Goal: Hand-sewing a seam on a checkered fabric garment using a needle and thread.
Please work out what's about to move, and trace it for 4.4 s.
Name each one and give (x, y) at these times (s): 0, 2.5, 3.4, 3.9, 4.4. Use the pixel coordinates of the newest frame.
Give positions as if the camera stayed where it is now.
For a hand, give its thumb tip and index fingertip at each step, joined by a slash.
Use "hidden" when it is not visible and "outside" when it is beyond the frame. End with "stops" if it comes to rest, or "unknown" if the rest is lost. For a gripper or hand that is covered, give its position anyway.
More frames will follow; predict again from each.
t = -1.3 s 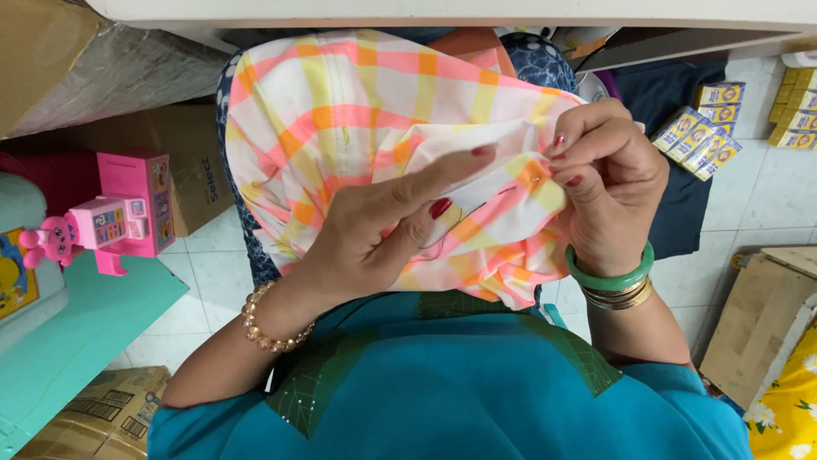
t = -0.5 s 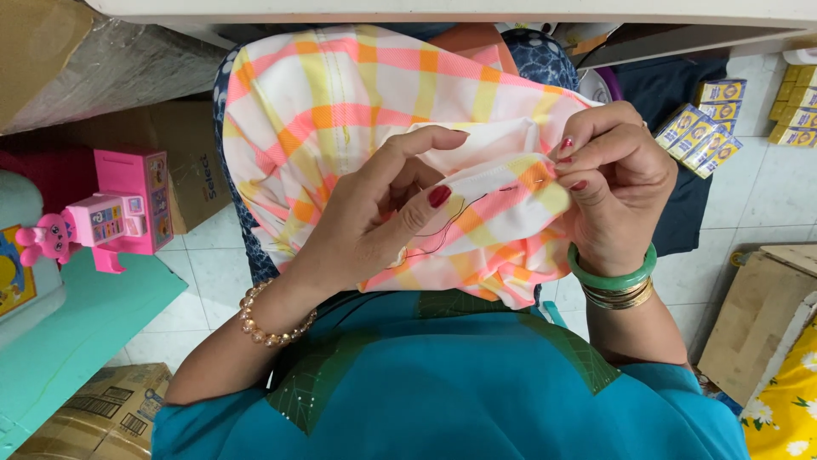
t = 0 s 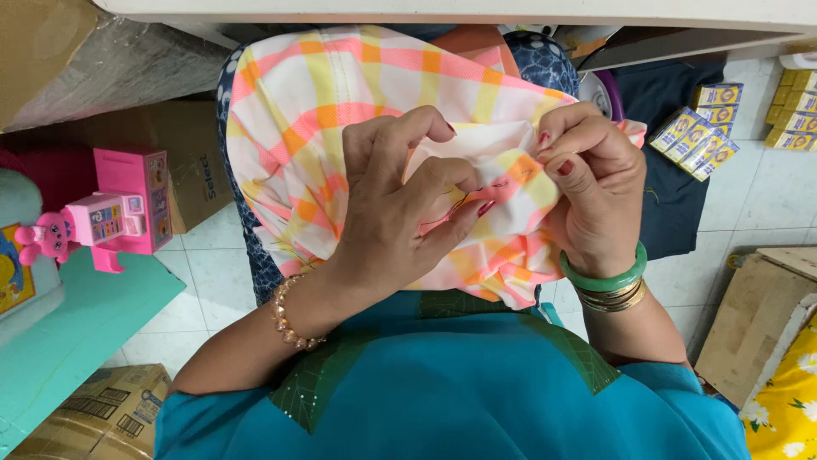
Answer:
pink, yellow and white checkered garment: (415, 160) (427, 161) (435, 163) (438, 160) (430, 161)
left hand: (478, 203)/(473, 179) (399, 220)/(380, 243) (515, 201)/(525, 187) (496, 197)/(490, 191) (401, 250)/(389, 200)

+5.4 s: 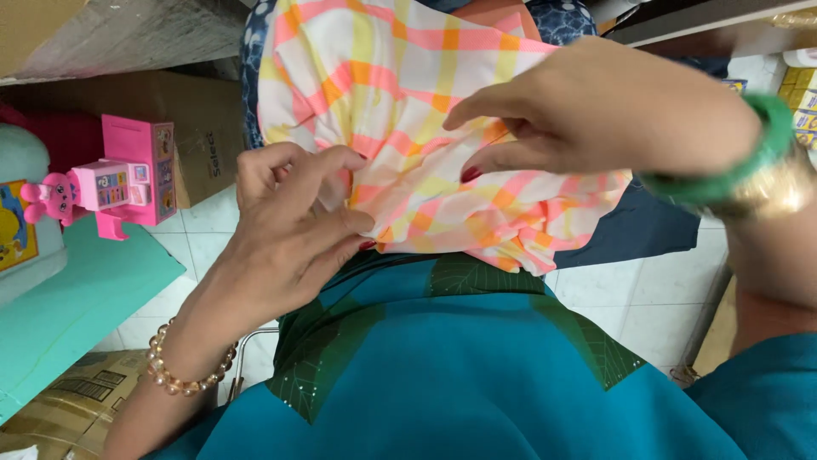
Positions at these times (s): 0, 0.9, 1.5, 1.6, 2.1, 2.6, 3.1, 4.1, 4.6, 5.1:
pink, yellow and white checkered garment: (428, 134) (422, 137) (439, 133) (439, 133) (439, 133) (439, 133) (439, 141) (433, 155) (455, 134) (463, 136)
sewing needle with dark thread: hidden hidden (578, 91) outside (625, 85) hidden hidden hidden hidden hidden
left hand: (362, 247)/(364, 228) (437, 179)/(435, 164) (392, 177)/(385, 132) (402, 144)/(402, 89) (589, 116)/(590, 75) unknown
right hand: (488, 172)/(467, 127) (511, 170)/(502, 134) (552, 57)/(527, 51) (580, 52)/(556, 68) (692, 82)/(601, 93) unknown

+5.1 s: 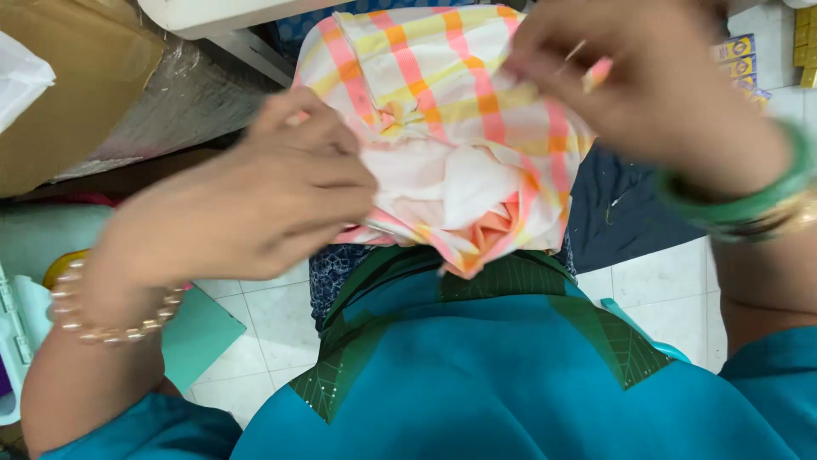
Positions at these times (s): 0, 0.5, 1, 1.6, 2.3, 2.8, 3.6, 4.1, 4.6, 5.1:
pink, yellow and white checkered garment: (440, 141) (441, 132) (454, 134) (448, 126) (439, 120) (446, 123) (441, 121) (442, 122) (437, 122) (426, 127)
sewing needle with dark thread: hidden (352, 247) (353, 207) (345, 211) (337, 216) (331, 215) (319, 222) (321, 225) (318, 231) (332, 288)
left hand: (349, 228)/(349, 214) (317, 249)/(327, 231) (327, 211)/(333, 194) (307, 248)/(328, 229) (301, 229)/(312, 212) (292, 227)/(303, 212) (291, 231)/(303, 211) (290, 235)/(294, 219) (289, 241)/(299, 221) (284, 306)/(290, 284)
right hand: (509, 89)/(510, 84) (508, 117)/(511, 100) (517, 144)/(500, 126) (449, 192)/(448, 167) (487, 238)/(445, 205) (494, 216)/(492, 189) (485, 234)/(460, 184) (485, 227)/(482, 202) (488, 216)/(495, 194) (454, 228)/(435, 190)

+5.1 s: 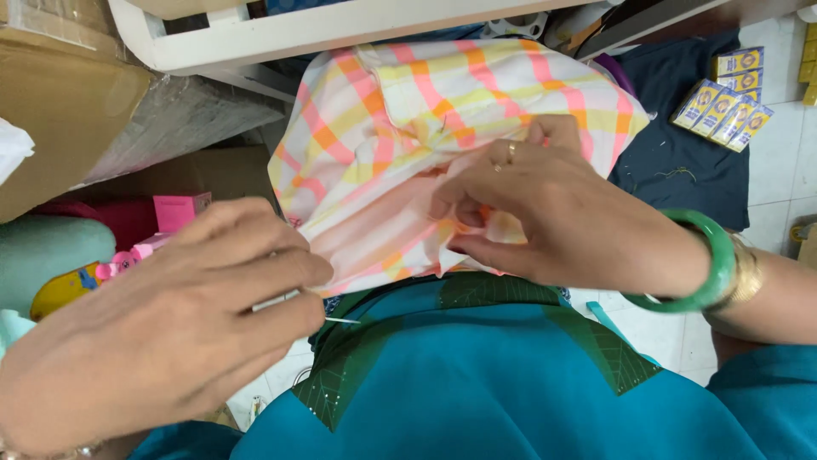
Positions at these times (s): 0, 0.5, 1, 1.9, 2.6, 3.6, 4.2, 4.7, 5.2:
pink, yellow and white checkered garment: (434, 153) (420, 157) (435, 157) (441, 144) (437, 143) (449, 163) (436, 158) (420, 154) (432, 149)
sewing needle with dark thread: (342, 321) (351, 348) hidden hidden hidden (374, 215) (381, 265) (372, 277) (375, 283)
left hand: (294, 341)/(300, 319) (278, 371)/(296, 352) (325, 295)/(334, 273) (126, 379)/(120, 370) (156, 428)/(141, 419) (343, 220)/(352, 208) (346, 270)/(350, 250) (330, 275)/(330, 256) (325, 290)/(334, 269)
right hand: (462, 252)/(443, 216) (467, 281)/(453, 281) (515, 282)/(496, 257) (532, 237)/(519, 226) (539, 221)/(530, 189) (551, 215)/(551, 173) (511, 232)/(507, 207) (515, 231)/(518, 208) (511, 264)/(515, 231)

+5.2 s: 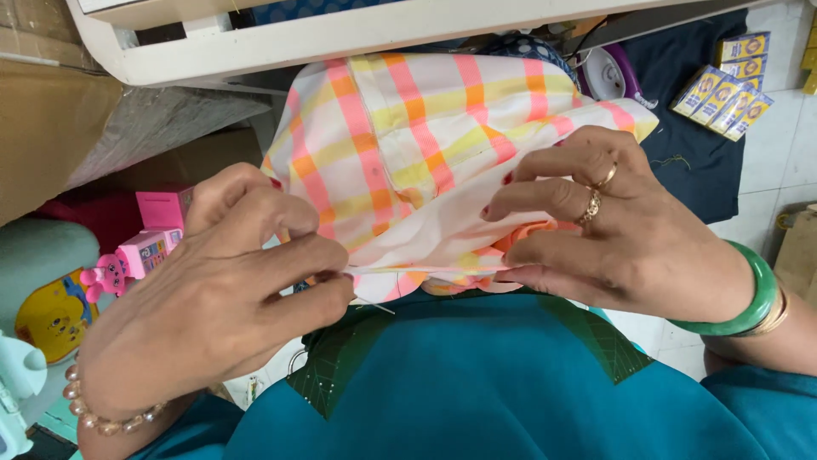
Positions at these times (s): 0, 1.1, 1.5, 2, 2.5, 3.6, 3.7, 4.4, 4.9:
pink, yellow and white checkered garment: (434, 169) (417, 178) (424, 179) (433, 175) (441, 177) (448, 170) (447, 172) (439, 161) (437, 161)
sewing needle with dark thread: (375, 307) (374, 347) (369, 318) (357, 279) (350, 265) (372, 234) (379, 225) (430, 231) (436, 263)
left hand: (325, 313)/(334, 294) (312, 361)/(325, 335) (319, 312)/(324, 297) (314, 280)/(317, 262) (316, 267)/(320, 248) (338, 236)/(341, 222) (347, 234)/(346, 216) (395, 239)/(396, 228) (403, 267)/(401, 251)
right hand: (511, 284)/(516, 252) (468, 256)/(458, 231) (515, 258)/(506, 245) (503, 286)/(481, 246) (515, 245)/(531, 221) (510, 200)/(493, 188) (511, 200)/(491, 187) (512, 215)/(499, 202) (536, 218)/(526, 212)

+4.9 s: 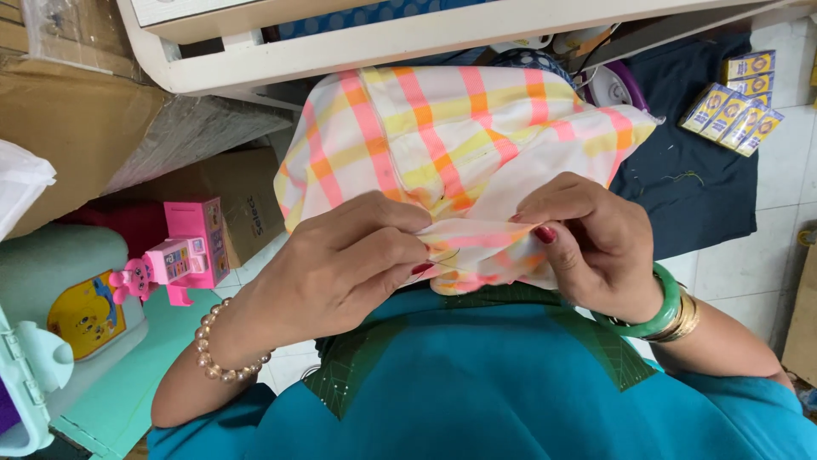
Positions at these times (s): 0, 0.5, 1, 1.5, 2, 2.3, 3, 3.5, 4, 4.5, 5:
pink, yellow and white checkered garment: (447, 169) (456, 175) (468, 172) (467, 175) (475, 172) (477, 168) (470, 181) (454, 192) (454, 190) (481, 188) (470, 174)
sewing needle with dark thread: (447, 266) (448, 225) (476, 255) (467, 251) (465, 298) (464, 282) (463, 240) (444, 205) (447, 197) hidden hidden
left hand: (415, 270)/(413, 254) (422, 224)/(421, 215) (449, 258)/(446, 248) (442, 246)/(439, 238) (440, 287)/(451, 286) (452, 288)/(469, 278) (421, 241)/(419, 229) (410, 196)/(396, 193) (392, 195)/(413, 184) (434, 207)/(435, 192) (471, 206)/(472, 195)
right hand: (543, 222)/(534, 217) (533, 214)/(537, 205) (531, 259)/(533, 251) (532, 275)/(535, 266) (517, 302)/(513, 317) (510, 301)/(519, 304) (543, 238)/(543, 232) (535, 205)/(536, 203) (539, 207)/(542, 202) (526, 217)/(525, 202) (544, 235)/(549, 216)

